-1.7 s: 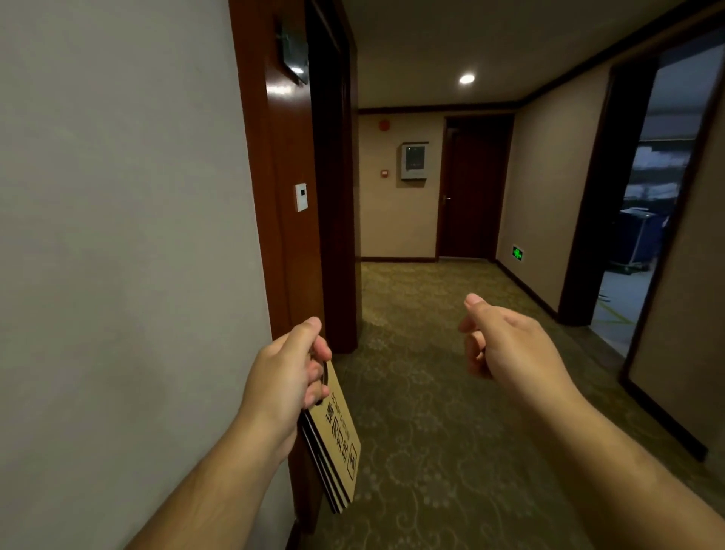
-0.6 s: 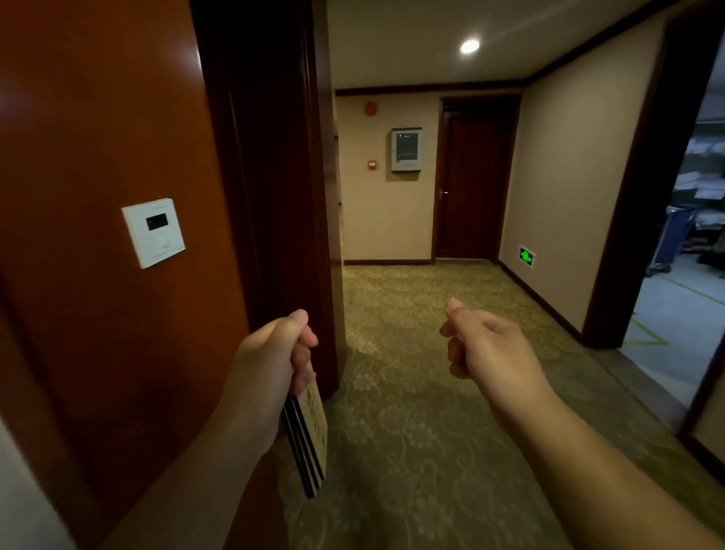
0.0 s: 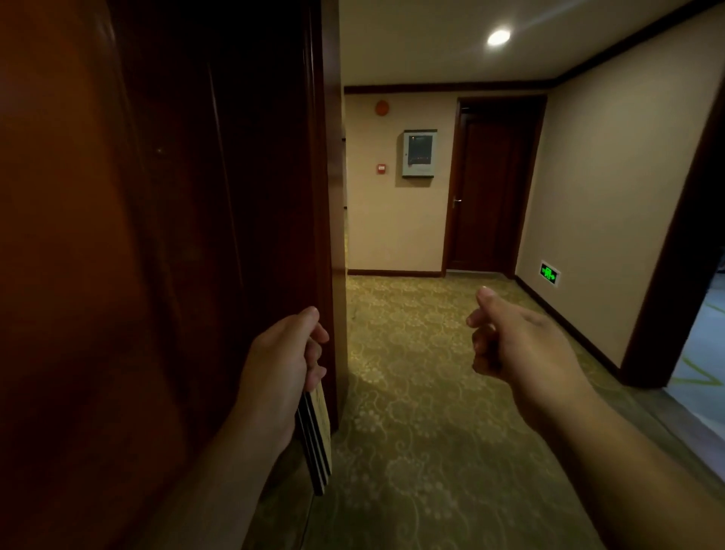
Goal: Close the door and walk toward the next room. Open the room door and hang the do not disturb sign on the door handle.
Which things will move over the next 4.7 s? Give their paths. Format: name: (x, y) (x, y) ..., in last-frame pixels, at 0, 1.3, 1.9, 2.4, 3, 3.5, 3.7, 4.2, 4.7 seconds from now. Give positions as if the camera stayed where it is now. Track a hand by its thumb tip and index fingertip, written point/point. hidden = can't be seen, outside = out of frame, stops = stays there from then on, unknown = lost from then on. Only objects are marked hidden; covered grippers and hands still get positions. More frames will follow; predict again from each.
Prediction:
dark red wooden door with silver lever handle: (181, 261) (181, 261) (181, 261) (181, 261) (181, 261) (181, 261) (134, 253) (128, 258) (119, 258)
stack of tan do not disturb signs: (316, 433) (273, 266) (220, 260) (214, 299) hidden hidden hidden hidden hidden
left hand: (312, 311)/(327, 340) (252, 228)/(264, 241) (187, 235)/(207, 243) (184, 287)/(204, 294) (153, 322)/(167, 325) (112, 314)/(139, 325) (105, 309)/(132, 318) (100, 309)/(133, 312) (77, 307)/(113, 313)
right hand: (485, 289)/(464, 323) (309, 210)/(306, 224) (222, 219)/(221, 233) (172, 258)/(182, 270) (129, 284)/(128, 293) (116, 273)/(116, 305) (115, 272)/(112, 304) (115, 269)/(107, 304) (107, 266)/(84, 304)

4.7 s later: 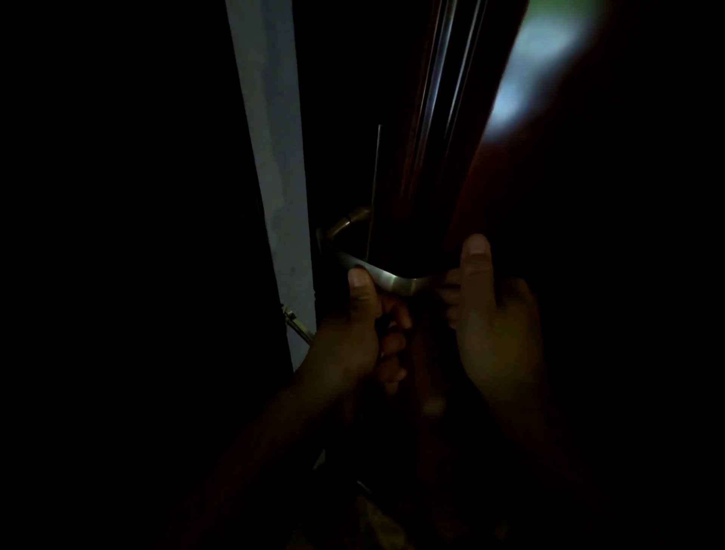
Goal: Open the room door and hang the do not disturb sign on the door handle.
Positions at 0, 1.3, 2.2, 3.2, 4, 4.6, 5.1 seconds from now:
dark red wooden door with silver lever handle: (555, 249) (640, 126) (677, 130) outside outside outside outside
stack of tan do not disturb signs: hidden (463, 251) (525, 177) (608, 165) (648, 169) (657, 165) (660, 166)
left hand: (359, 264)/(412, 330) (473, 167)/(472, 182) (578, 146)/(573, 135) (674, 143)/(679, 144) (724, 141)/outside outside outside
right hand: (495, 242)/(433, 269) (518, 166)/(512, 172) (598, 157)/(599, 155) (698, 148)/(696, 156) outside outside outside

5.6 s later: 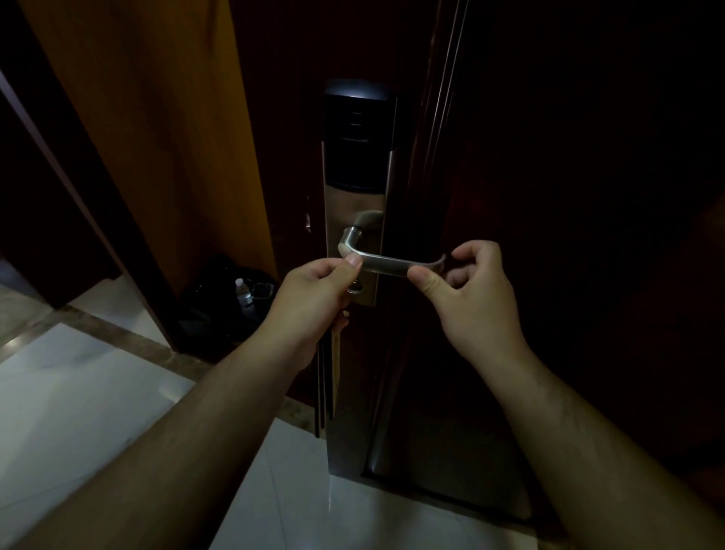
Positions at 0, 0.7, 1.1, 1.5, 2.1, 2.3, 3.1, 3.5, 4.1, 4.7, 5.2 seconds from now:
dark red wooden door with silver lever handle: (521, 249) (535, 259) (535, 259) (535, 259) (535, 259) (535, 259) (535, 259) (535, 259) (535, 259) (542, 253) (519, 236)
stack of tan do not disturb signs: (327, 369) (384, 401) (384, 401) (379, 387) (369, 383) (361, 384) (292, 372) (277, 371) (285, 369) (331, 355) (372, 358)
tan do not disturb sign: hidden (393, 364) (393, 360) (419, 350) (456, 324) (442, 328) (368, 322) (354, 309) (357, 293) stops
left hand: (355, 254)/(365, 261) (364, 251)/(384, 266) (360, 246)/(386, 267) (371, 250)/(397, 273) (368, 243)/(392, 270) (359, 244)/(385, 270) (319, 262)/(332, 272) (306, 249)/(315, 262) (308, 244)/(339, 272) (338, 226)/(370, 262) (354, 235)/(368, 262)
right hand: (416, 268)/(452, 246) (368, 378)/(380, 313) (371, 375)/(382, 312) (400, 376)/(418, 310) (436, 342)/(465, 273) (423, 334)/(449, 275) (344, 314)/(365, 275) (370, 289)/(365, 286) (389, 297)/(397, 281) (433, 252)/(419, 251) (424, 257)/(419, 276)

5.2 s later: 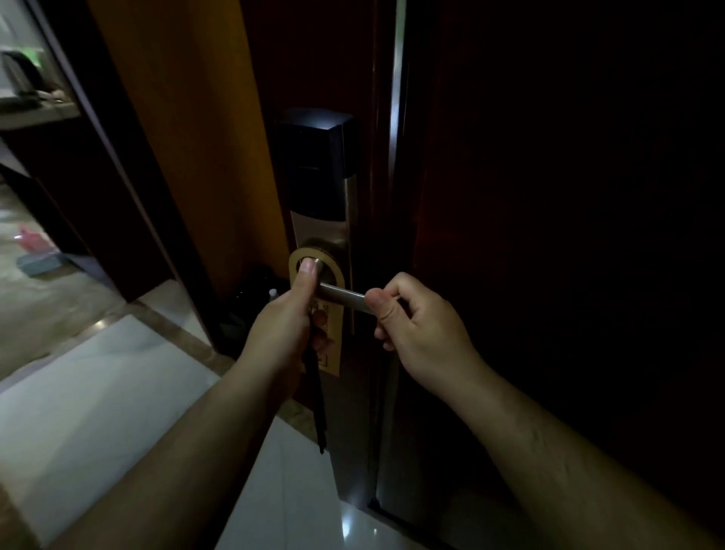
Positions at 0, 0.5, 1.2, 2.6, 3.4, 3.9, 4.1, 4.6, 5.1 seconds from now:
dark red wooden door with silver lever handle: (510, 272) (494, 268) (470, 255) outside hidden hidden hidden hidden hidden
stack of tan do not disturb signs: (317, 391) (316, 388) (352, 401) outside hidden hidden hidden hidden hidden
left hand: (309, 260)/(333, 289) (314, 265)/(329, 290) (319, 272)/(320, 293) unknown
right hand: (371, 290)/(373, 309) (369, 301)/(383, 321) (375, 328)/(383, 324) unknown

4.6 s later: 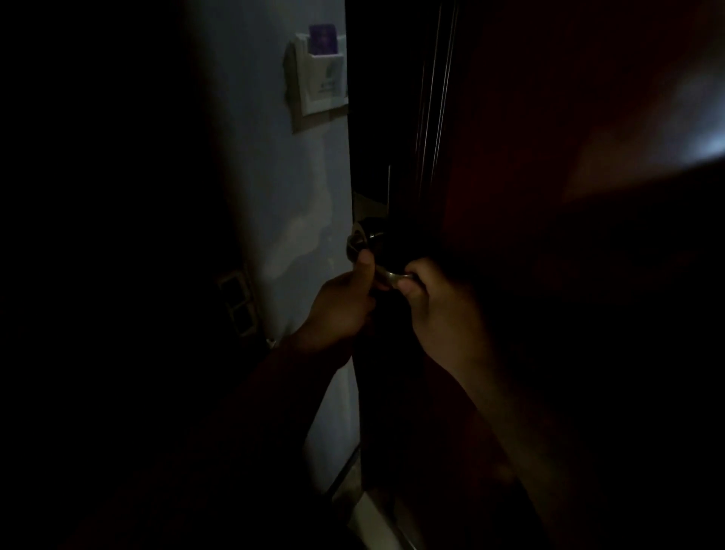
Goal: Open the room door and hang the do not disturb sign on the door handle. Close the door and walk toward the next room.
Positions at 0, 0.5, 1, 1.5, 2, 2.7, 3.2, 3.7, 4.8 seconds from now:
dark red wooden door with silver lever handle: (544, 261) (531, 295) (524, 318) (517, 351) outside outside outside outside hidden
stack of tan do not disturb signs: hidden hidden hidden (243, 498) outside hidden hidden hidden hidden
left hand: (367, 245)/(388, 301) (323, 272)/(350, 312) (297, 287)/(330, 328) (261, 318)/(302, 360) (226, 370)/(266, 406) unknown
right hand: (404, 277)/(397, 275) (361, 304)/(369, 299) (342, 322)/(348, 318) (314, 351)/(317, 345) (318, 389)/(320, 388) unknown

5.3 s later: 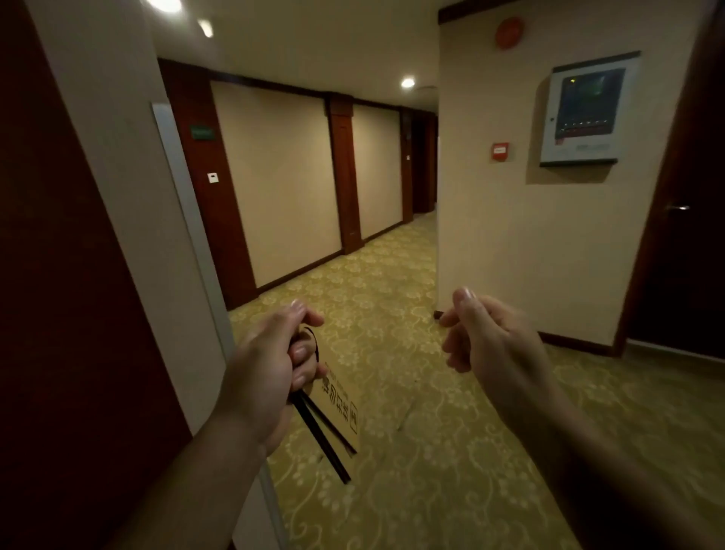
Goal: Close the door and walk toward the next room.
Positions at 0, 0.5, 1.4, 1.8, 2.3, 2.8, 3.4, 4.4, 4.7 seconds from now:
stack of tan do not disturb signs: (328, 411) (338, 307) (318, 244) (283, 240) (239, 227) (206, 224) (165, 221) (140, 208) (131, 211)
left hand: (296, 301)/(319, 322) (315, 250)/(329, 259) (298, 217)/(307, 222) (265, 215)/(271, 219) (229, 208)/(227, 209) (193, 206)/(192, 209) (148, 209)/(152, 213) (130, 198)/(135, 200) (121, 200)/(126, 202)
right hand: (464, 287)/(439, 321) (415, 229)/(404, 253) (344, 203)/(340, 217) (302, 200)/(299, 212) (257, 197)/(254, 209) (221, 199)/(219, 209) (181, 202)/(180, 211) (155, 194)/(154, 201) (146, 195)/(146, 202)

